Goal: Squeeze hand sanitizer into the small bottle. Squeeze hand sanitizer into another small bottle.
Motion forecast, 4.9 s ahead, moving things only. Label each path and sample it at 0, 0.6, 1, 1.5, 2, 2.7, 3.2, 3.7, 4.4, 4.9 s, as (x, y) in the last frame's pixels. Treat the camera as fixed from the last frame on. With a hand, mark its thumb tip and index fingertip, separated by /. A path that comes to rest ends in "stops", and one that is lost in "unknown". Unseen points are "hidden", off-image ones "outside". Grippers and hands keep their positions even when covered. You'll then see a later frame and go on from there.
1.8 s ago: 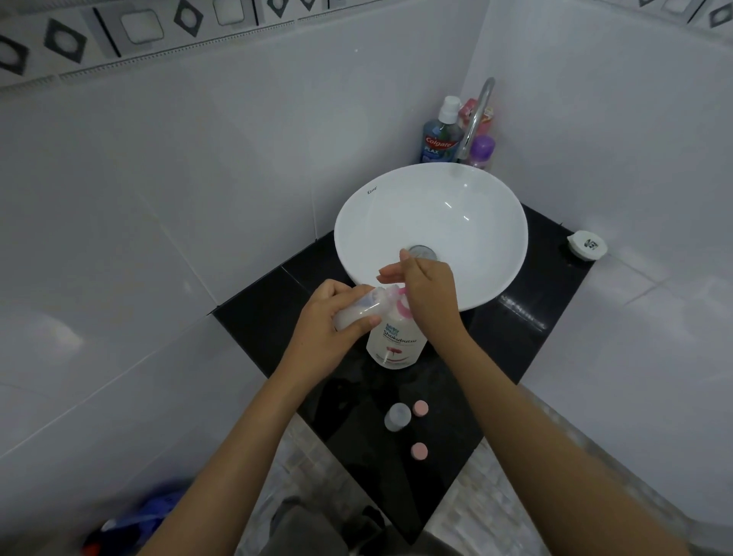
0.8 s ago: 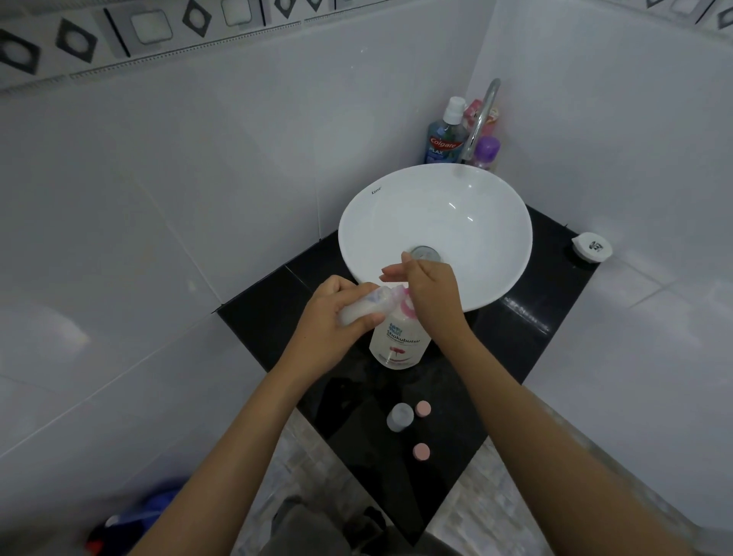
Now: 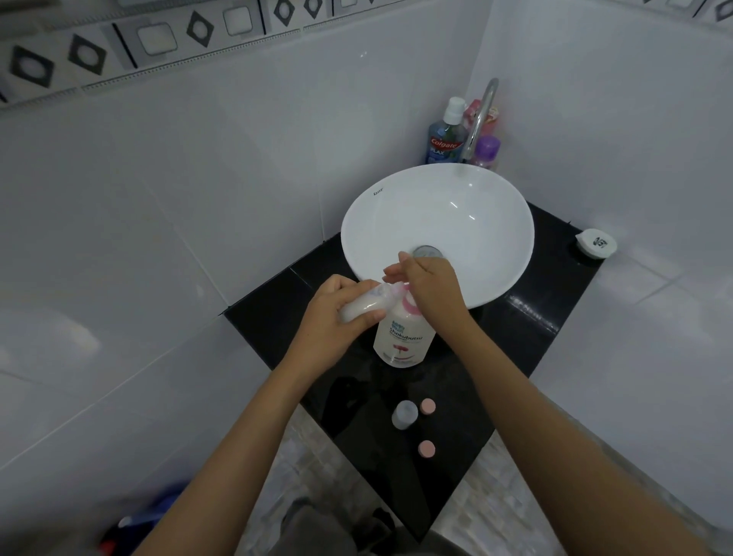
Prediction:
small clear plastic bottle: (369, 303) (371, 306) (373, 303) (362, 324) (362, 399) hidden hidden (362, 407) stops
small clear plastic bottle: (404, 415) (404, 415) (404, 415) (404, 415) (404, 415) (404, 416) (399, 390) (366, 298) (370, 303) (370, 297)
left hand: (383, 309)/(379, 278) (387, 317)/(380, 284) (389, 310)/(375, 283) (378, 334)/(366, 311) (372, 414)/(368, 391) (413, 422)/(411, 381) (407, 397)/(402, 372) (384, 304)/(375, 283) (388, 308)/(386, 275) (386, 303)/(386, 270)
right hand: (404, 252)/(386, 271) (403, 255)/(384, 276) (413, 244)/(393, 258) (424, 252)/(399, 272) (416, 251)/(392, 274) (415, 251)/(391, 273) (411, 252)/(390, 276) (419, 245)/(396, 270) (416, 256)/(388, 277) (421, 252)/(390, 269)

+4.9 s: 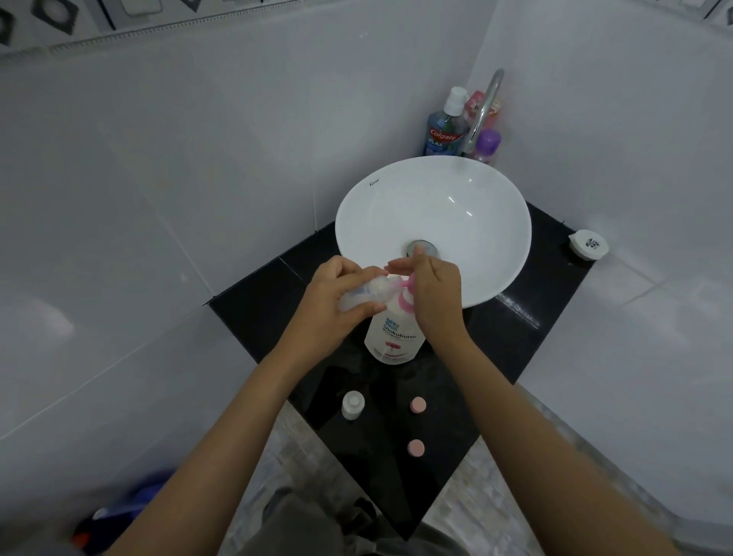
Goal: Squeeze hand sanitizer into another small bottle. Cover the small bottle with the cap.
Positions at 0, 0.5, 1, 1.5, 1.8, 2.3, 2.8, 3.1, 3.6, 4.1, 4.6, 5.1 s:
small clear plastic bottle: (366, 295) (365, 293) (366, 292) (367, 291) (368, 288) (369, 284) (367, 288) (368, 293) (367, 297) (362, 292) (348, 296) (347, 378)
left hand: (384, 302)/(384, 268) (383, 303)/(386, 269) (384, 303)/(385, 268) (384, 301)/(385, 266) (384, 297)/(383, 260) (383, 295)/(386, 259) (384, 298)/(387, 263) (383, 305)/(388, 273) (384, 306)/(386, 274) (379, 298)/(381, 268) (358, 297)/(360, 267) (359, 373)/(365, 344)
right hand: (420, 250)/(388, 266) (420, 251)/(390, 267) (418, 253)/(389, 268) (417, 252)/(387, 268) (417, 246)/(392, 262) (417, 246)/(393, 261) (419, 246)/(391, 262) (414, 254)/(390, 270) (414, 254)/(387, 270) (437, 244)/(413, 243) (437, 258)/(414, 256) (449, 347)/(446, 341)

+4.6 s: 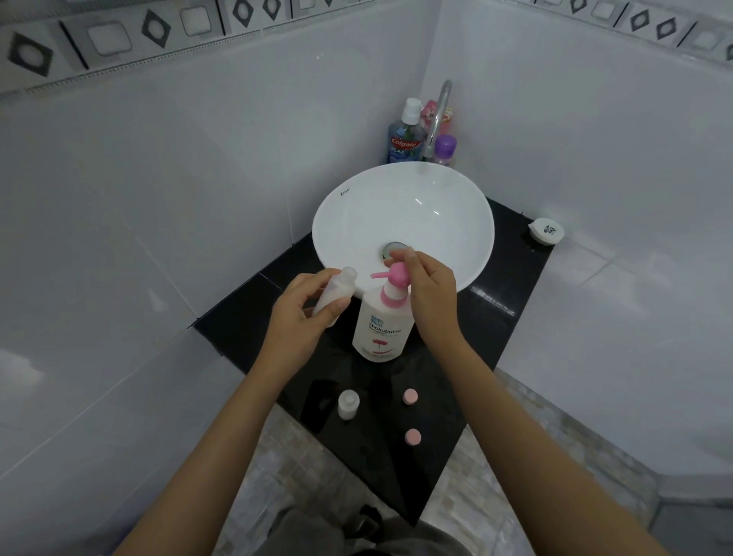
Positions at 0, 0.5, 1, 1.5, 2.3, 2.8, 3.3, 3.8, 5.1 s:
small clear plastic bottle: (334, 293) (344, 375) (350, 415) (349, 420) (358, 411) (365, 401) (368, 399) (369, 400) (374, 418)
small pink cap: (410, 397) (410, 397) (407, 396) (402, 383) (393, 391) (397, 385) (402, 386) (403, 388) (380, 408)
left hand: (343, 296)/(341, 268) (351, 367)/(354, 340) (361, 401)/(360, 372) (362, 403)/(362, 379) (372, 397)/(375, 371) (380, 391)/(384, 365) (385, 390)/(386, 363) (384, 389)/(386, 364) (345, 416)/(344, 381)
right hand: (411, 252)/(390, 253) (432, 334)/(428, 329) (403, 400)/(413, 392) (403, 382)/(402, 364) (395, 387)/(395, 365) (395, 372)/(396, 383) (407, 370)/(404, 367) (404, 370)/(405, 377) (380, 405)/(373, 383)

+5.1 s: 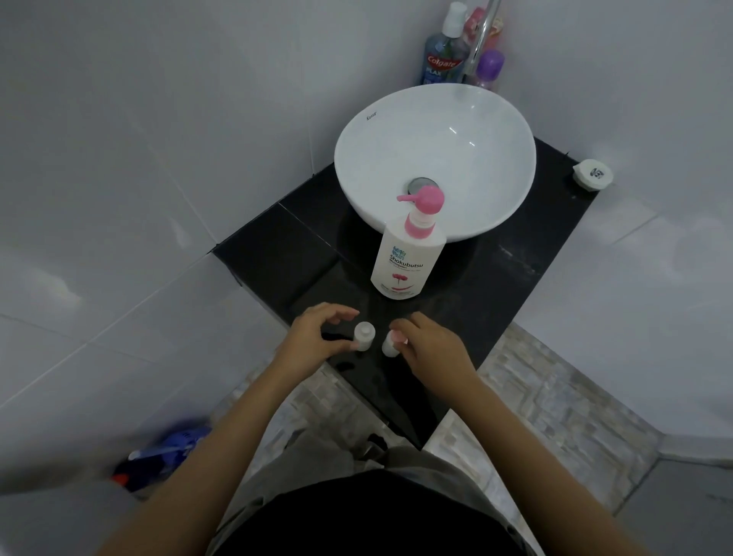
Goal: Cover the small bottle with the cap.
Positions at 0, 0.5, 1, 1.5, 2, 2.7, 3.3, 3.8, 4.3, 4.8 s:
small clear plastic bottle: (363, 336) (363, 336) (353, 315) (386, 308) (400, 311) (392, 312) (388, 308) (391, 307) (385, 313) (365, 330)
small pink cap: (427, 375) (427, 375) (425, 372) (445, 286) (451, 303) (443, 304) (435, 299) (437, 296) (424, 300) (370, 319)
left hand: (361, 346)/(361, 312) (365, 349)/(370, 326) (357, 325)/(357, 298) (386, 313)/(394, 290) (405, 311)/(414, 289) (397, 311)/(408, 291) (389, 305)/(401, 287) (393, 313)/(402, 282) (396, 325)/(391, 272) (373, 341)/(373, 318)
right hand: (396, 338)/(390, 317) (421, 363)/(426, 336) (421, 365)/(424, 363) (442, 292)/(439, 265) (449, 295)/(446, 283) (439, 306)/(439, 288) (432, 304)/(429, 291) (430, 297)/(426, 289) (419, 307)/(421, 270) (448, 312)/(445, 307)

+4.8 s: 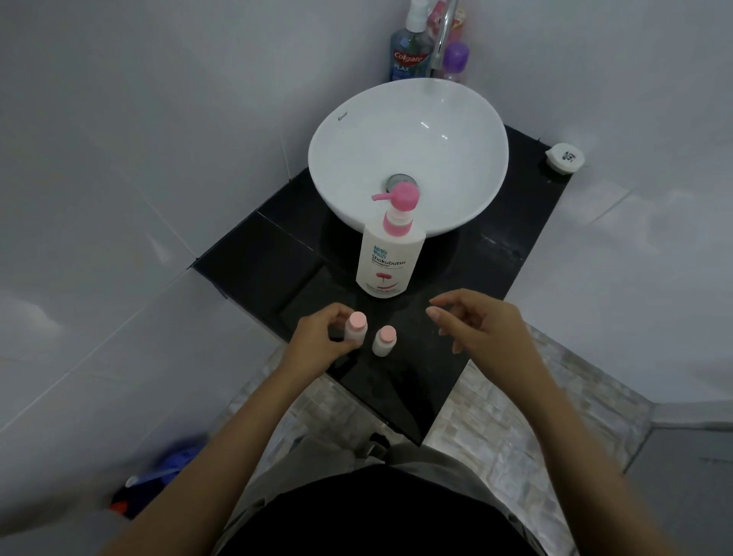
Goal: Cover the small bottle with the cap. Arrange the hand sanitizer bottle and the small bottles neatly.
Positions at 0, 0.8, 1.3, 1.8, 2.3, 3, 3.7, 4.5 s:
white pump bottle with pink top: (389, 258) (389, 258) (388, 252) (287, 223) (208, 208) stops
left hand: (363, 343)/(360, 319) (353, 280)/(347, 250) (373, 266)/(367, 247) (285, 247)/(270, 236) (212, 226)/(193, 227) (203, 222)/(184, 220) (315, 313)/(309, 277) (358, 349)/(359, 326)
right hand: (432, 307)/(429, 303) (424, 278)/(435, 255) (401, 271)/(404, 252) (318, 235)/(313, 223) (236, 215)/(226, 201) (230, 211)/(221, 195) (363, 246)/(348, 231) (378, 353)/(383, 335)

